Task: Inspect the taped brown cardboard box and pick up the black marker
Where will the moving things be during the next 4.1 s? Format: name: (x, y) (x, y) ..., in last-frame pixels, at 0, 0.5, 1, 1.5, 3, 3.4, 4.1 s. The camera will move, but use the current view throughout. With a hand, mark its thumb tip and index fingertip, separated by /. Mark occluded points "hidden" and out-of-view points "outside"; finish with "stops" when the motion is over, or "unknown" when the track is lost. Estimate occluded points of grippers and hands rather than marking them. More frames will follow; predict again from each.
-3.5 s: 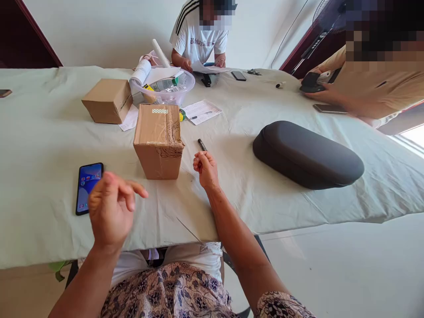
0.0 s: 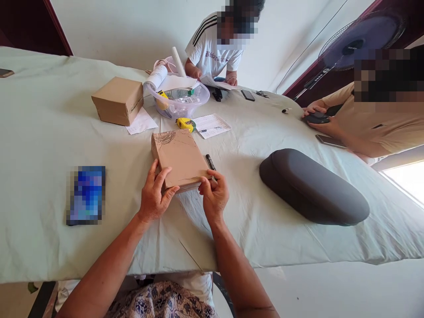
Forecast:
taped brown cardboard box: (180, 161) (175, 158) (170, 155) (184, 165) (181, 163) (178, 164) (170, 164)
left hand: (176, 186)/(169, 168) (162, 179)/(157, 164) (144, 173)/(144, 159) (143, 172)/(153, 164) (143, 165)/(147, 160) (156, 174)/(141, 154) (159, 174)/(147, 160)
right hand: (201, 176)/(205, 172) (198, 177)/(199, 175) (200, 178)/(200, 172) (210, 185)/(210, 168) (224, 170)/(209, 169) (204, 174)/(206, 166) (200, 180)/(201, 174)

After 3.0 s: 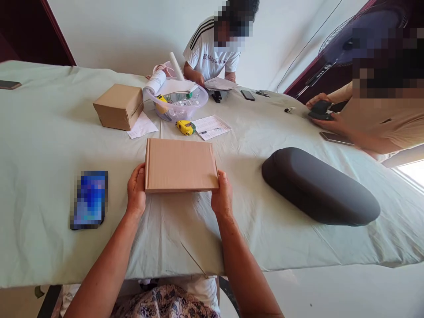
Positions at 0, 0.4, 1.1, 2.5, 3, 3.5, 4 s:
taped brown cardboard box: (181, 165) (177, 166) (170, 167) (177, 172) (180, 171) (178, 172) (185, 181)
left hand: (143, 168)/(147, 164) (156, 177)/(141, 157) (159, 177)/(147, 163) (162, 179)/(152, 160) (168, 185)/(157, 162) (161, 180)/(154, 169) (161, 183)/(160, 171)
right hand: (224, 171)/(209, 170) (204, 176)/(206, 168) (200, 181)/(201, 176) (205, 177)/(208, 185) (202, 179)/(205, 187) (199, 180)/(203, 186) (219, 169)/(219, 163)

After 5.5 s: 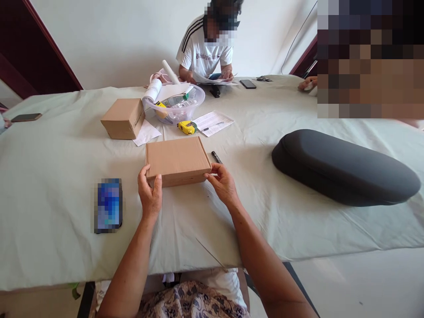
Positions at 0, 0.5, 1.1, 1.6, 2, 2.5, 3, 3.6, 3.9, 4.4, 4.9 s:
taped brown cardboard box: (178, 161) (174, 157) (188, 156) (183, 162) (181, 159) (179, 161) (178, 162) (183, 168) (183, 169) (184, 168) (187, 167)
left hand: (159, 174)/(149, 166) (151, 174)/(143, 167) (164, 175)/(146, 162) (178, 182)/(146, 164) (178, 181)/(145, 167) (185, 183)/(149, 167) (176, 181)/(144, 167) (155, 180)/(147, 170) (155, 180)/(147, 170) (170, 180)/(147, 170) (170, 186)/(153, 172)
right hand: (204, 173)/(208, 168) (206, 172)/(207, 172) (222, 164)/(222, 162) (199, 177)/(219, 162) (195, 179)/(214, 163) (186, 182)/(216, 160) (208, 176)/(214, 165) (222, 172)/(219, 169) (222, 172)/(219, 171) (209, 176)/(219, 171) (208, 178)/(220, 170)

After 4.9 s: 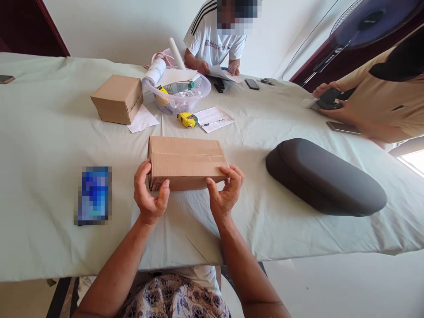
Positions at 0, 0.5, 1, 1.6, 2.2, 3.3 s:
taped brown cardboard box: (187, 163) (174, 156) (178, 151) (191, 151) (189, 155) (190, 155)
left hand: (166, 182)/(148, 165) (155, 183)/(155, 174) (169, 176)/(169, 166) (169, 176)/(160, 166) (149, 168)/(147, 171) (180, 169)/(169, 138)
right hand: (207, 177)/(219, 169) (218, 174)/(219, 174) (225, 168)/(219, 172) (201, 180)/(202, 185) (202, 179)/(202, 184) (212, 172)/(237, 144)

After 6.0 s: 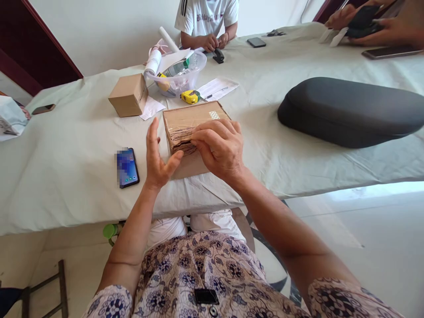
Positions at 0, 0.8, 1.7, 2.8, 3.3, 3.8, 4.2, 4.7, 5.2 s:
taped brown cardboard box: (195, 139) (191, 141) (192, 138) (196, 143) (193, 142) (191, 138) (189, 138) (185, 134) (183, 133)
right hand: (194, 136)/(190, 140) (185, 138)/(184, 142) (193, 131)/(190, 139) (201, 125)/(196, 131) (207, 126)/(201, 129) (207, 124)/(204, 128) (208, 125)/(201, 131) (208, 125)/(201, 114) (207, 139)/(204, 116)

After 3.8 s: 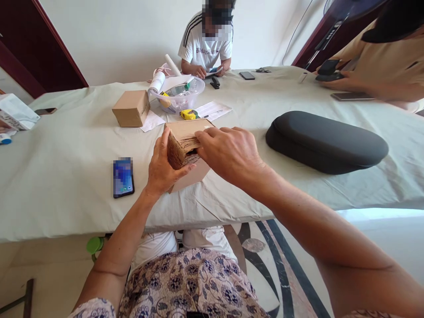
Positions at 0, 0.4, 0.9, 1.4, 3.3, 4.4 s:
taped brown cardboard box: (189, 155) (188, 154) (184, 150) (182, 149) (189, 145) (190, 144)
black marker: hidden hidden (222, 147) hidden hidden (192, 166)
left hand: (195, 168)/(167, 128) (194, 168)/(166, 129) (178, 164)/(154, 129) (165, 152)/(169, 147) (172, 156)/(173, 149) (176, 166)/(171, 140)
right hand: (204, 143)/(201, 146) (205, 144)/(198, 149) (205, 145)/(199, 134) (203, 156)/(201, 136) unknown

